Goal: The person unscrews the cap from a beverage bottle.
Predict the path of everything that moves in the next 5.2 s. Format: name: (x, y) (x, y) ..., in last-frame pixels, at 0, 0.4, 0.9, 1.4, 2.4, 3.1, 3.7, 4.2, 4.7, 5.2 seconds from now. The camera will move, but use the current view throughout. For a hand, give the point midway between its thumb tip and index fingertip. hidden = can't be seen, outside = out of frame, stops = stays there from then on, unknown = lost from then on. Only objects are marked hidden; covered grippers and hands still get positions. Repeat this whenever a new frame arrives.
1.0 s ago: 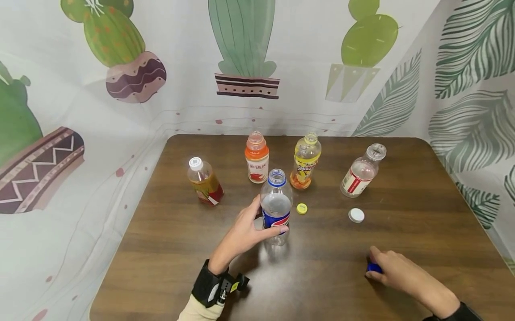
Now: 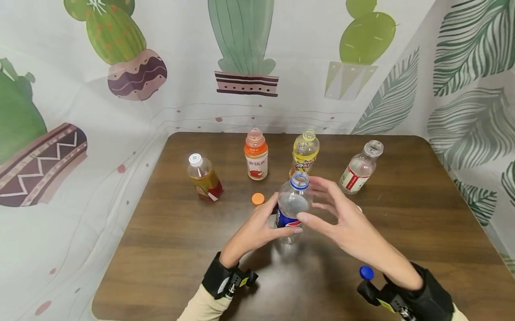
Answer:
clear Pepsi bottle with blue label: (291, 208) (301, 209) (360, 208) (379, 215) (380, 208) stops
tea bottle with gold and red label: (205, 178) (205, 178) (205, 178) (205, 178) (205, 178) (205, 178) (204, 177) (214, 171) (242, 178) (259, 195)
white cap with printed code: (195, 160) (195, 160) (195, 160) (195, 160) (195, 160) (195, 160) (195, 158) (209, 148) (239, 149) (259, 160)
left hand: (292, 213) (297, 216) (241, 195) (234, 194) (228, 201) (193, 202) (198, 201) (193, 199) (225, 185) (256, 199)
right hand: (301, 196) (299, 196) (365, 195) (384, 206) (390, 173) (210, 166) (198, 166) (209, 158) (240, 162) (258, 164)

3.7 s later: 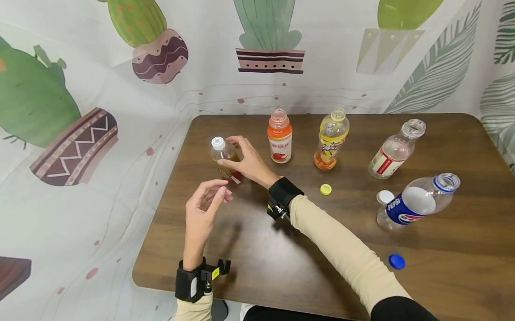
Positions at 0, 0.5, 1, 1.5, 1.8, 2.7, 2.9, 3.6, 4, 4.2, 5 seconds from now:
tea bottle with gold and red label: (227, 162) (237, 157) (265, 165) (282, 182) (285, 182) (288, 185) (288, 188) (292, 186) (293, 182) (292, 180) (292, 185)
white cap with printed code: (217, 143) (231, 133) (262, 134) (284, 147) (292, 146) (298, 149) (299, 152) (296, 151) (307, 147) (306, 145) (305, 151)
left hand: (221, 186) (216, 184) (247, 170) (280, 186) (283, 183) (285, 186) (284, 191) (288, 187) (290, 182) (289, 179) (290, 185)
right hand: (220, 151) (231, 143) (263, 147) (282, 150) (283, 152) (289, 154) (288, 159) (303, 126) (299, 147) (299, 147) (296, 153)

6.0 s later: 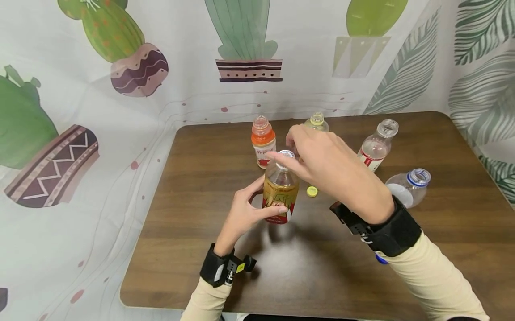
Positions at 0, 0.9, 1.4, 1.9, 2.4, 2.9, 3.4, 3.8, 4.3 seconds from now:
tea bottle with gold and red label: (280, 191) (268, 179) (269, 188) (268, 204) (276, 189) (271, 177) (269, 184) (273, 194) (278, 220)
white cap with printed code: (286, 156) (278, 148) (275, 155) (272, 171) (287, 159) (284, 146) (281, 150) (280, 161) (279, 182)
left hand: (277, 190) (266, 181) (266, 186) (266, 208) (270, 188) (269, 178) (266, 182) (267, 194) (272, 221)
right hand: (280, 155) (273, 149) (267, 156) (260, 173) (278, 159) (279, 147) (274, 154) (273, 165) (274, 187)

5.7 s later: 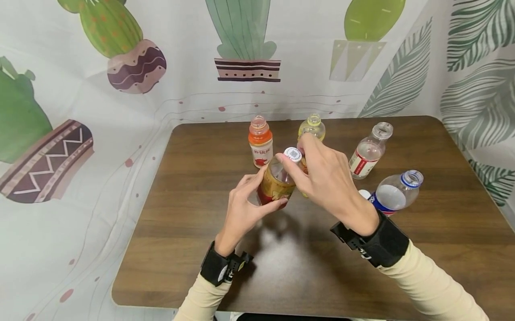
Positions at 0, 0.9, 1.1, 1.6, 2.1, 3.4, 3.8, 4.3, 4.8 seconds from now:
tea bottle with gold and red label: (276, 182) (285, 197) (285, 192) (285, 189) (287, 192) (286, 195) (286, 195) (285, 198) (281, 189)
white cap with printed code: (293, 154) (298, 167) (301, 163) (307, 163) (308, 164) (306, 170) (304, 169) (307, 169) (325, 201)
left hand: (273, 184) (279, 197) (279, 192) (282, 188) (282, 192) (281, 194) (280, 195) (278, 197) (273, 189)
right hand: (287, 157) (292, 166) (299, 161) (302, 166) (298, 168) (297, 173) (294, 170) (299, 172) (316, 202)

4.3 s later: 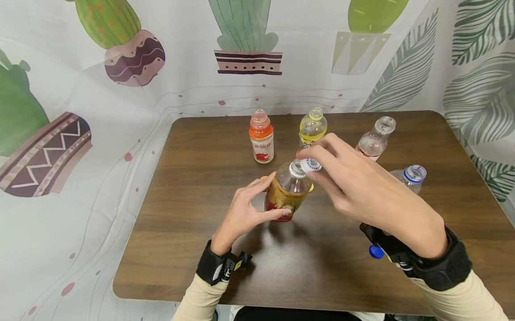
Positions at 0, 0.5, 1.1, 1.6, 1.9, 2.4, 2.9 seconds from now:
tea bottle with gold and red label: (286, 193) (282, 185) (281, 183) (276, 183) (277, 183) (295, 185) (319, 188)
white cap with printed code: (311, 164) (327, 197) (318, 234) (315, 239) stops
left hand: (279, 192) (274, 184) (274, 182) (271, 182) (271, 183) (286, 187) (289, 187)
right hand: (301, 167) (317, 198) (313, 235) (310, 239) (308, 221) (295, 182) (317, 182)

